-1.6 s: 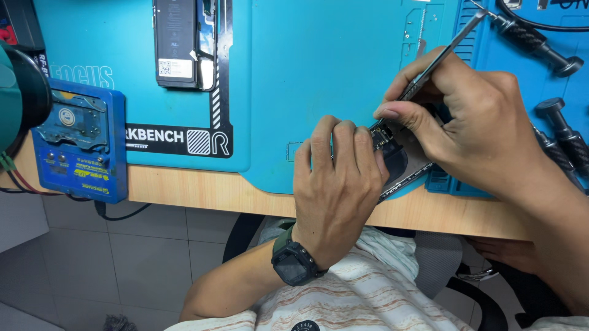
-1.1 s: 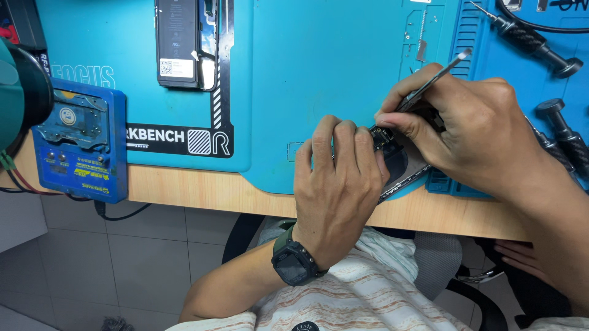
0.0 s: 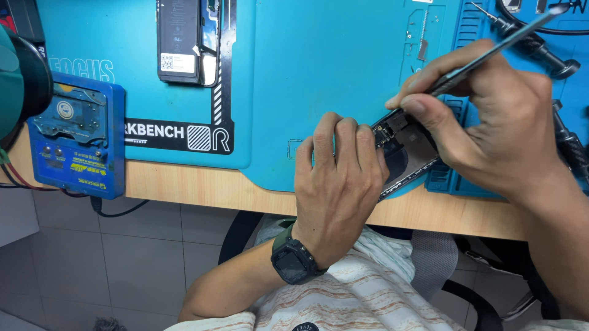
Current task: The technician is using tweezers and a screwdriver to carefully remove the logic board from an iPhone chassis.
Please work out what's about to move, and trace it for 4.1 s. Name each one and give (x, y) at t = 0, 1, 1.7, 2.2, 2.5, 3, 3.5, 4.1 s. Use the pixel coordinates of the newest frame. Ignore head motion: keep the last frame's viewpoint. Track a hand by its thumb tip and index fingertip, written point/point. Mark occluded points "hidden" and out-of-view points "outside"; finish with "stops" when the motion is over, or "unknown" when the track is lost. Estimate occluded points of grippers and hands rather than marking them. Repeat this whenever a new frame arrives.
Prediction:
metal tweezers: (479, 60) (414, 96) (396, 116) (491, 81) (488, 71) (454, 67) (450, 73) (448, 75)
opened iPhone chassis: (388, 158) (384, 162) (386, 164) (382, 156) (375, 163) (358, 163) (353, 161) (352, 162)
iPhone logic board: (383, 134) (383, 134) (381, 135) (380, 136) (382, 139) (360, 142) (352, 141) (352, 141)
left hand: (364, 133)/(362, 141) (357, 131)/(362, 156) (366, 131)/(363, 153) (398, 205)/(365, 139) (374, 196)/(369, 144) (355, 196)/(359, 146) (408, 206)/(386, 149) (402, 192)/(387, 147)
right hand: (408, 104)/(418, 81) (399, 122)/(402, 108) (398, 120)/(396, 117) (521, 53)/(502, 75) (500, 55)/(481, 54) (408, 111)/(420, 87) (403, 121)/(412, 94) (396, 123)/(405, 95)

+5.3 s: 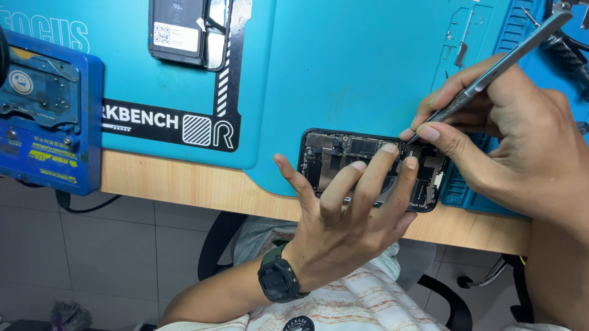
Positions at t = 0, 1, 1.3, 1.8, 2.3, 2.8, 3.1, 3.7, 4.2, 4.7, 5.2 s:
metal tweezers: (486, 80) (498, 92) (495, 128) (496, 110) (491, 77) (514, 79) (512, 89) (522, 81) (497, 94) (491, 118) (497, 128)
left hand: (421, 204)/(413, 163) (420, 204)/(416, 164) (421, 206)/(418, 165) (421, 205)/(416, 164) (420, 205)/(416, 164) (421, 193)/(412, 191) (407, 202)/(409, 171) (408, 156)/(439, 146) (404, 170)/(422, 163) (400, 166)/(423, 154) (396, 163)/(417, 151)
right hand: (423, 125)/(437, 101) (417, 126)/(443, 106) (417, 149)/(434, 127) (421, 133)/(447, 118) (431, 118)/(447, 97) (442, 114)/(466, 89) (439, 113)/(473, 82) (440, 114)/(466, 79) (429, 124)/(446, 100) (427, 138)/(442, 124) (428, 143)/(440, 132)

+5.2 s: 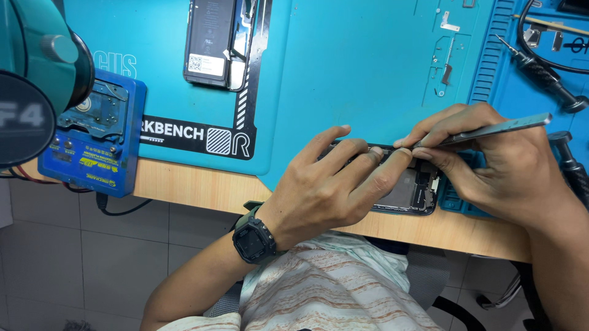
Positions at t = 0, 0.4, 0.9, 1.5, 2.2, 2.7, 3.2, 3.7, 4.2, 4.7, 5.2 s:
metal tweezers: (479, 133) (483, 137) (479, 149) (472, 102) (474, 103) (467, 115) (470, 113) (463, 104) (462, 97) (463, 97) (435, 115)
left hand: (390, 164)/(407, 152) (390, 165)/(407, 151) (394, 163)/(408, 147) (391, 164)/(405, 167) (386, 161)/(384, 180) (386, 164)/(386, 180) (381, 165)/(385, 183) (384, 162)/(385, 184) (385, 163)/(395, 186) (388, 162)/(392, 182) (384, 162)/(396, 176)
right hand: (421, 149)/(429, 138) (420, 152)/(430, 141) (425, 160)/(425, 148) (423, 131)/(436, 119) (426, 134)/(438, 119) (419, 143)/(426, 131) (420, 138)/(433, 125) (419, 133)/(432, 120) (422, 127)/(432, 115) (423, 128)/(433, 114) (406, 154)/(439, 133)

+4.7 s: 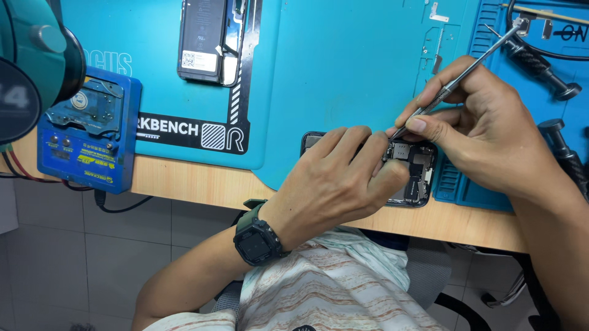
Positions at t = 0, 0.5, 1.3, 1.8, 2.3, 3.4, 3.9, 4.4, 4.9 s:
metal tweezers: (453, 85) (427, 104) (415, 107) (408, 108) (409, 109) (407, 140) (398, 151) (397, 155) (389, 150)
iPhone logic board: (390, 150) (390, 150) (390, 150) (390, 150) (390, 150) (390, 150) (380, 150) (370, 150) (361, 150)
left hand: (380, 151)/(383, 170) (376, 151)/(388, 164) (372, 152)/(390, 166) (375, 150)/(384, 165) (368, 150)/(385, 165) (375, 153)/(384, 169) (369, 153)/(379, 167) (363, 155)/(375, 169) (342, 160)/(325, 137)
right hand: (415, 117)/(424, 103) (400, 144)/(431, 122) (401, 148)/(417, 122) (393, 147)/(412, 123) (401, 146)/(411, 125) (399, 167)/(404, 144) (387, 165)/(404, 148) (390, 165)/(409, 155) (377, 162)/(400, 149)

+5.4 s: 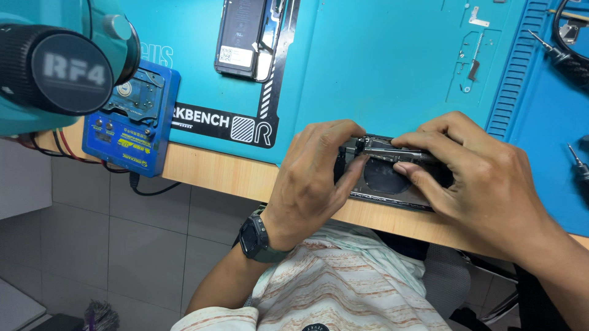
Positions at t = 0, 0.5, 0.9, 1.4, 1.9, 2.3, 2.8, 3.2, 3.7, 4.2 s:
metal tweezers: (405, 154) (404, 149) (400, 151) (397, 152) stops
left hand: (363, 154)/(361, 134) (362, 155)/(358, 130) (362, 156)/(359, 130) (360, 154)/(359, 125) (363, 156)/(357, 116) (356, 159)/(357, 116) (361, 154)/(352, 110) (362, 154)/(351, 109) (357, 153)/(352, 110) (362, 153)/(356, 111)
right hand: (402, 163)/(398, 142) (405, 161)/(398, 142) (404, 158)/(398, 141) (393, 156)/(399, 140) (391, 154)/(399, 142) (391, 151)/(400, 142) (388, 160)/(404, 143) stops

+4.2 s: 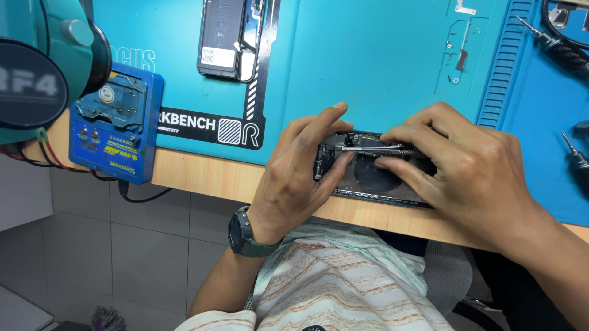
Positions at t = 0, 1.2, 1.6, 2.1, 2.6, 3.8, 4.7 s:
metal tweezers: (385, 150) (450, 138) (417, 159) (414, 165) (416, 157) outside outside
opened iPhone chassis: (378, 169) (386, 170) (385, 170) (384, 169) (382, 171) (373, 139) (354, 25)
iPhone logic board: (373, 144) (397, 150) (398, 151) (385, 145) (383, 145) (582, 34) (570, 40)
left hand: (351, 150)/(341, 108) (362, 141)/(407, 124) (362, 147)/(400, 118) (368, 153)/(383, 113) (354, 154)/(370, 112) (371, 178)/(388, 80) (362, 64)/outside
right hand: (383, 156)/(389, 138) (420, 148)/(429, 136) (400, 173)/(401, 133) (398, 151)/(398, 134) (407, 154)/(405, 136) outside/(555, 67) (573, 70)/outside

